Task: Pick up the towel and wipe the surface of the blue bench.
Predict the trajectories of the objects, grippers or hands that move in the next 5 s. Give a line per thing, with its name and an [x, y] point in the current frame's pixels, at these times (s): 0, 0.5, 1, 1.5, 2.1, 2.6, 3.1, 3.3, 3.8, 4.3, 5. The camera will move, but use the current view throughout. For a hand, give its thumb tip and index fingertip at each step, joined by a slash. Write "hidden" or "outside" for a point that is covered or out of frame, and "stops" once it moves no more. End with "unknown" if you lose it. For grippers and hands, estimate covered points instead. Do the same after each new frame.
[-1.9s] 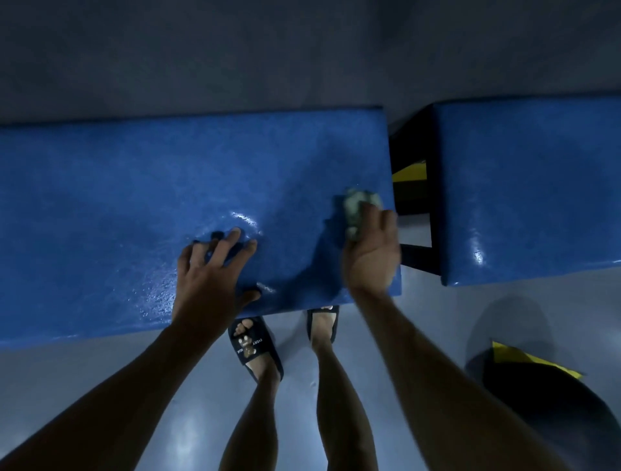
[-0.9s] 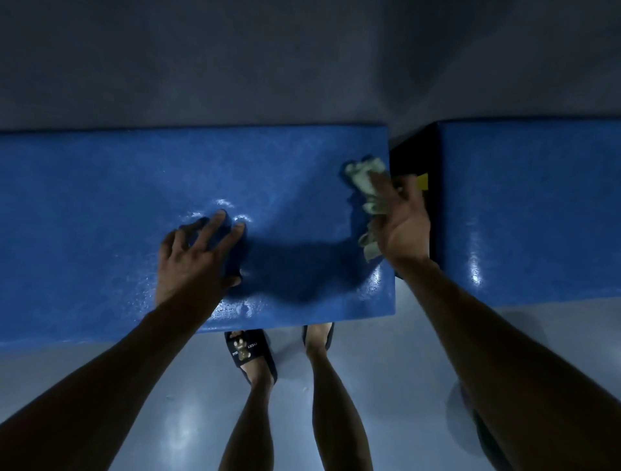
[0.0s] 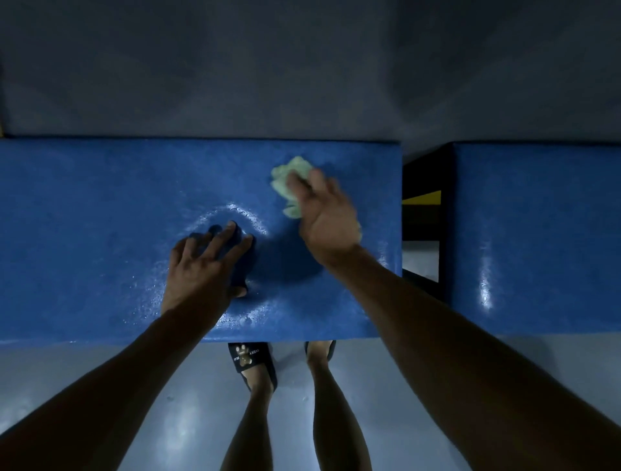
light green towel: [294, 185] [398, 178] [355, 216] [381, 222] [383, 157] [303, 154] [330, 170] [287, 152] [352, 171] [295, 169] [307, 203]
left hand: [241, 300]/[244, 240] [240, 299]/[243, 239] [240, 299]/[244, 240] [240, 300]/[244, 238] [241, 297]/[244, 239] [214, 283]/[216, 231] [160, 272]/[159, 214] [159, 273]/[159, 214] [161, 268]/[161, 212] stops
right hand: [310, 207]/[298, 179] [404, 188]/[407, 153] [380, 244]/[357, 204] [399, 247]/[387, 213] [400, 180]/[392, 142] [302, 183]/[308, 154] [341, 174]/[331, 140] [275, 178]/[290, 150] [346, 193]/[370, 155] [307, 186]/[299, 144] [316, 230]/[317, 184]

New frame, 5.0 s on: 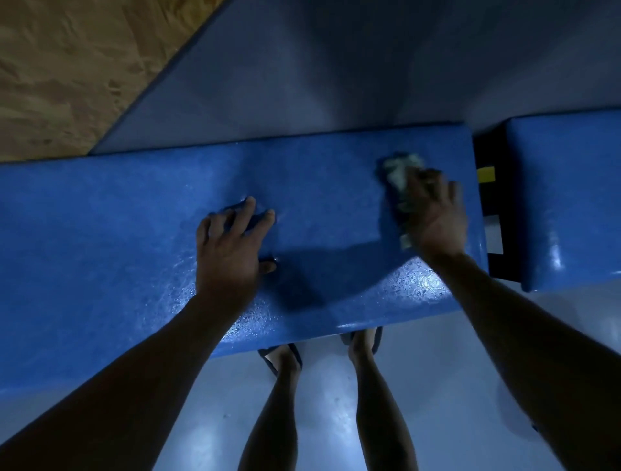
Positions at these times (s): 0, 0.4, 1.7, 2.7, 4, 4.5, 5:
light green towel: [403, 186] [304, 250] [301, 292] [468, 278] [485, 278] [387, 290] [244, 334]
left hand: [271, 267]/[265, 212] [271, 266]/[266, 213] [272, 266]/[270, 213] [265, 313]/[263, 272] [265, 314]/[264, 273] [220, 331]/[223, 287] [174, 342]/[174, 294]
right hand: [415, 211]/[414, 167] [321, 280]/[308, 238] [323, 313]/[305, 279] [463, 313]/[481, 267] [476, 311]/[496, 270] [401, 320]/[394, 279] [265, 366]/[248, 326]

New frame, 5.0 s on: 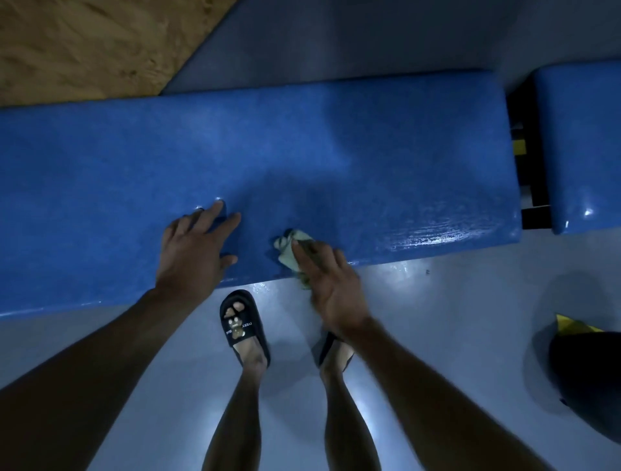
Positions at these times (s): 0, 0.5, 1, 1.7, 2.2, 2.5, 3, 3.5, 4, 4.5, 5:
light green towel: [294, 253] [308, 229] [379, 203] [305, 191] [367, 164] [254, 191] [303, 145] [352, 101] [294, 101] [278, 104] [338, 100]
left hand: [231, 259]/[233, 215] [231, 260]/[231, 215] [231, 260]/[229, 214] [229, 257]/[224, 214] [231, 256]/[225, 214] [226, 247]/[224, 211] [212, 235]/[205, 184] [211, 242]/[206, 188] stops
right hand: [313, 282]/[298, 246] [311, 267]/[318, 219] [368, 241]/[385, 197] [298, 218]/[308, 180] [374, 200]/[378, 156] [267, 211]/[245, 184] [304, 172]/[300, 137] [363, 126]/[356, 91] [319, 118]/[299, 93] [280, 125]/[278, 103] [311, 124]/[334, 91]

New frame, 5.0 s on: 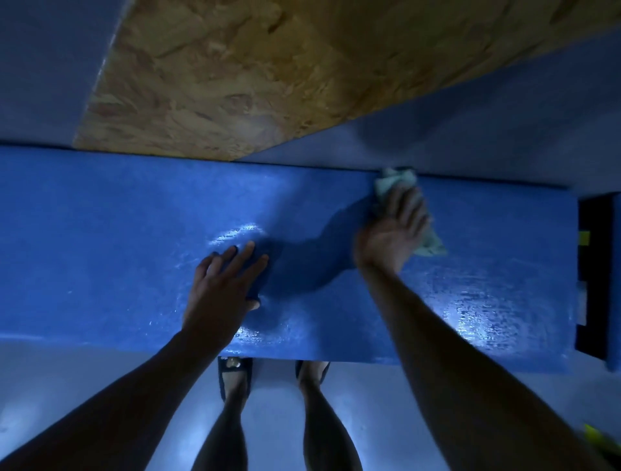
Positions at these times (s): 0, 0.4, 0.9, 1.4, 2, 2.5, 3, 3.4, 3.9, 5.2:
light green towel: [403, 202] [383, 186] [243, 194] [289, 194] [297, 223] [320, 229] [265, 278] [196, 293] [293, 315] [353, 331]
left hand: [252, 315]/[259, 260] [252, 311]/[259, 260] [177, 286]/[189, 232] [164, 282]/[177, 228] [165, 277]/[174, 227] [166, 277]/[176, 228] [164, 281]/[172, 232] [144, 321]/[156, 276] [147, 330]/[158, 279] [149, 330]/[162, 279]
right hand: [371, 220]/[400, 190] [393, 214]/[391, 180] [231, 217]/[236, 185] [259, 200]/[287, 177] [270, 239]/[297, 213] [317, 260]/[326, 229] [283, 307]/[265, 270] [179, 324]/[192, 285] [271, 342]/[294, 304] [351, 371]/[359, 332]

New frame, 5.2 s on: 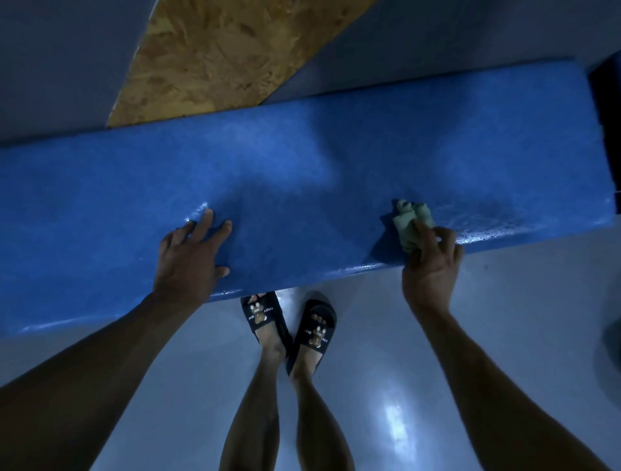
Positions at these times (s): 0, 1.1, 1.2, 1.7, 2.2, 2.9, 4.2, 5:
light green towel: [413, 225] [295, 249] [357, 228] [185, 268] [246, 263] [195, 250] [175, 209] [231, 151]
left hand: [225, 272]/[225, 221] [201, 273]/[202, 222] [175, 276]/[175, 225] [156, 279]/[154, 230] [157, 280]/[154, 232] [131, 265]/[131, 217] [134, 265]/[134, 217] [133, 274]/[136, 224]
right hand: [422, 261]/[420, 225] [313, 278]/[299, 244] [359, 261]/[360, 221] [196, 301]/[188, 263] [233, 296]/[249, 255] [201, 281]/[192, 244] [190, 239]/[168, 205] [267, 167]/[238, 145]

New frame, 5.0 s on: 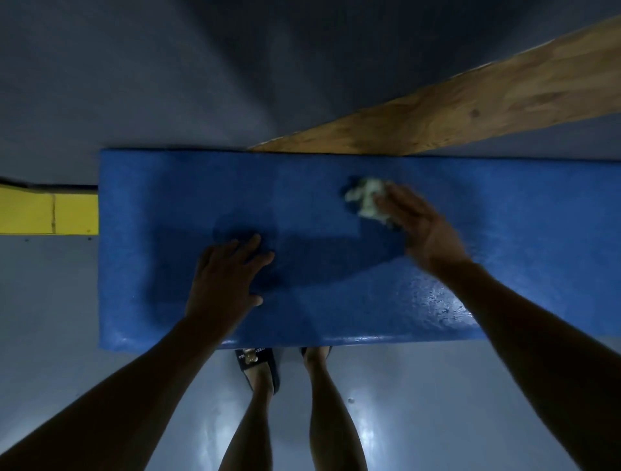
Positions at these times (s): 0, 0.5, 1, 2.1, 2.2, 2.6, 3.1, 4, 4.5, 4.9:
light green towel: [372, 200] [323, 175] [385, 184] [352, 171] [385, 171] [258, 176] [314, 185] [250, 219] [234, 238] [333, 237]
left hand: [256, 310]/[265, 258] [256, 315]/[264, 262] [255, 315]/[265, 262] [230, 294]/[244, 238] [204, 283]/[213, 223] [192, 286]/[206, 223] [192, 283]/[205, 221] [193, 276]/[204, 221] [196, 274]/[203, 225] [198, 271]/[208, 216]
right hand: [409, 225]/[382, 197] [351, 200]/[331, 173] [366, 207]/[380, 172] [383, 198]/[361, 167] [403, 203]/[395, 166] [255, 207]/[252, 171] [291, 206]/[307, 174] [275, 238]/[246, 211] [231, 271]/[226, 235] [310, 267]/[332, 230]

